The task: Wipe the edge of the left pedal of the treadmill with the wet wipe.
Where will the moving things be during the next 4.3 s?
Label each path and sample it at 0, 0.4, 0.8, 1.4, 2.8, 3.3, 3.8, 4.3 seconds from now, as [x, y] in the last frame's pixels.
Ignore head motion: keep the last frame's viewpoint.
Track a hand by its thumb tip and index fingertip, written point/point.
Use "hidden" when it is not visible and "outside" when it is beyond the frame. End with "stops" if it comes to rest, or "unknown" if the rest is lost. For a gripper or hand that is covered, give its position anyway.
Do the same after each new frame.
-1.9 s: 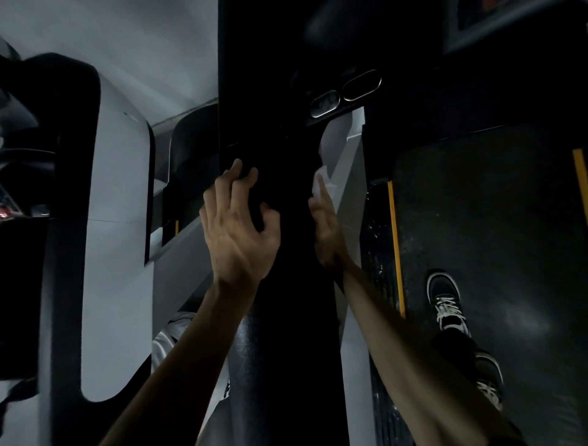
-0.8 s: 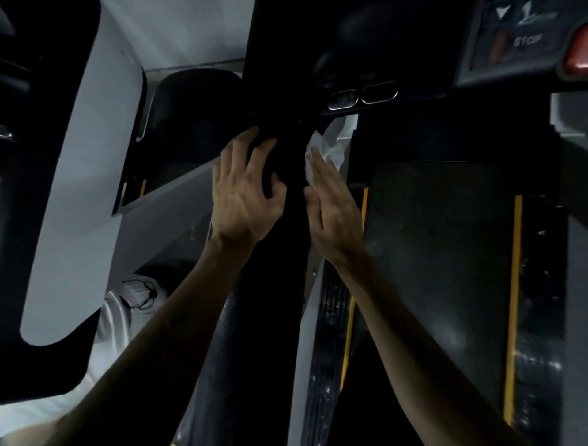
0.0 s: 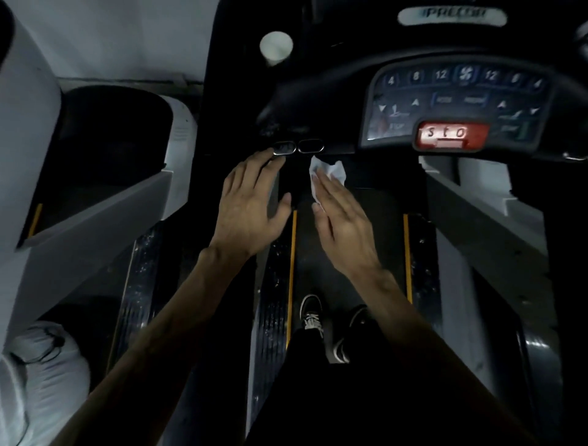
white wet wipe: [327, 173] [422, 151] [587, 127] outside outside outside outside outside
left hand: [287, 194]/[277, 157] [380, 176]/[376, 132] [532, 143]/[539, 99] outside outside outside outside outside
right hand: [317, 203]/[318, 175] [404, 179]/[409, 149] [556, 150]/[569, 122] outside outside outside outside outside

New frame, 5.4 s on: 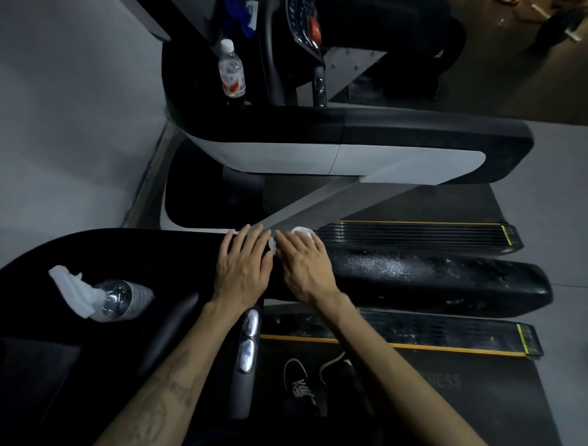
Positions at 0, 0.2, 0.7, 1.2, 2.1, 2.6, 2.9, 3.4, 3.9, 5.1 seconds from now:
white wet wipe: [298, 234] [288, 239] [288, 240] [290, 239] [308, 244] [310, 250] [319, 253] [325, 255] [332, 256] [336, 252]
left hand: [267, 250]/[263, 232] [268, 251]/[263, 231] [268, 251]/[263, 231] [268, 250]/[263, 232] [267, 249]/[261, 231] [280, 253]/[264, 231] [280, 253]/[264, 233] [279, 251]/[263, 232] [279, 252]/[263, 232] [301, 249]/[294, 232]
right hand: [284, 255]/[280, 237] [291, 238]/[295, 242] [290, 240]/[292, 239] [292, 238]/[295, 239] [278, 279]/[295, 247] [283, 289]/[297, 253] [296, 292]/[314, 257] [298, 294]/[317, 259] [307, 293]/[328, 259] [317, 283]/[327, 251]

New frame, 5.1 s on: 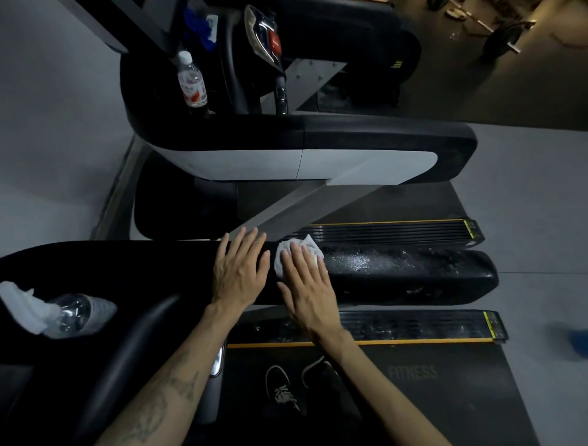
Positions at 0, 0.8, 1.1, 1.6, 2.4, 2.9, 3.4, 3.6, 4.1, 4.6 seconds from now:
white wet wipe: [299, 251] [311, 251] [305, 243] [305, 243] [300, 246] [314, 243] [323, 243] [322, 243] [325, 248] [324, 250]
left hand: [264, 250]/[258, 235] [263, 251]/[256, 236] [263, 251]/[257, 236] [263, 251]/[257, 235] [275, 248]/[273, 237] [284, 247]/[278, 238] [286, 247]/[280, 238] stops
right hand: [282, 282]/[290, 250] [288, 279]/[303, 253] [293, 262]/[297, 239] [296, 258]/[295, 238] [303, 249]/[303, 251] [317, 246]/[317, 249] [325, 250]/[324, 250] [308, 268]/[309, 246] [305, 275]/[311, 248] [304, 281]/[313, 251]

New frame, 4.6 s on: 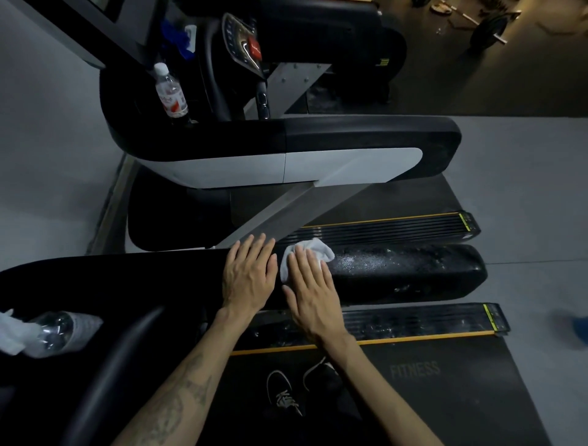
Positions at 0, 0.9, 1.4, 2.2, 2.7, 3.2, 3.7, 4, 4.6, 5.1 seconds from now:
white wet wipe: [307, 253] [321, 259] [326, 257] [338, 254] [342, 246] [312, 248] [318, 246] [338, 245] [359, 241] [362, 249]
left hand: [270, 255]/[266, 241] [271, 254]/[266, 242] [287, 249]/[283, 236] [295, 249]/[287, 243] [294, 247]/[288, 242] [293, 248]/[288, 244] [304, 244]/[304, 240] [310, 245]/[307, 242] [315, 245]/[312, 245] [321, 251]/[314, 241]
right hand: [288, 285]/[296, 254] [294, 292]/[310, 261] [300, 286]/[318, 258] [324, 270]/[333, 247] [330, 258]/[333, 244] [314, 244]/[316, 253] [322, 243]/[322, 247] [341, 244]/[342, 252] [353, 250]/[348, 247] [351, 268]/[354, 246]

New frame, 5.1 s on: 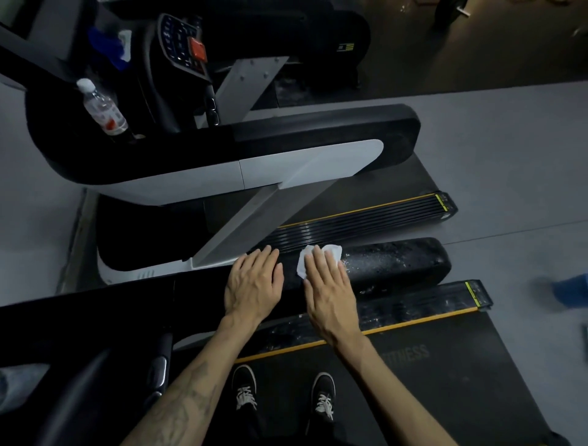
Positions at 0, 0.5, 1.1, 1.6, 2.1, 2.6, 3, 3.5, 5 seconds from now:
white wet wipe: [319, 257] [320, 260] [317, 265] [308, 270] [317, 268] [320, 268] [328, 268] [331, 268] [348, 260]
left hand: [276, 264]/[270, 253] [277, 264]/[271, 253] [276, 264]/[270, 253] [277, 264]/[271, 253] [277, 264]/[270, 253] [277, 263]/[271, 254] [277, 264]/[271, 254] [278, 264]/[271, 253] [302, 257]/[293, 249]
right hand: [308, 279]/[311, 254] [303, 292]/[314, 263] [294, 301]/[311, 269] [313, 293]/[292, 266] [309, 281]/[306, 258] [302, 301]/[303, 267] [311, 290]/[321, 257] [313, 290]/[329, 260] [329, 279]/[332, 254]

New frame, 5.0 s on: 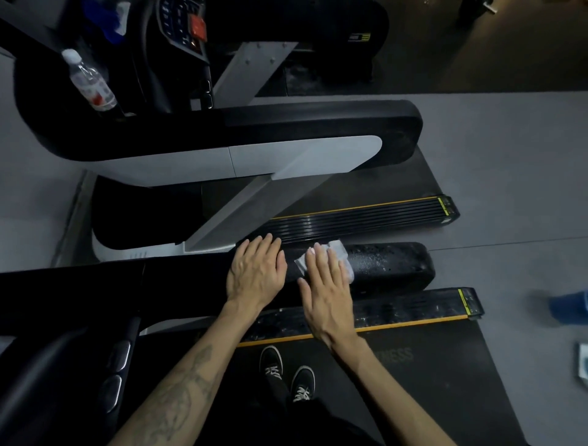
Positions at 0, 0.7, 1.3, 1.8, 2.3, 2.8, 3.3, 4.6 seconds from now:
white wet wipe: [325, 259] [324, 248] [298, 246] [304, 242] [309, 247] [328, 250] [339, 255] [352, 268]
left hand: [279, 252]/[272, 242] [278, 252]/[274, 242] [280, 252]/[274, 243] [292, 249]/[285, 244] [298, 251]/[291, 245] [297, 252]/[290, 243] [299, 253]/[291, 243] [302, 255]/[296, 242]
right hand: [304, 277]/[311, 251] [295, 246]/[297, 248] [301, 241]/[306, 252] [310, 242]/[312, 248] [316, 246]/[315, 239] [320, 259]/[326, 239] [323, 267]/[332, 242] [329, 286]/[345, 261]

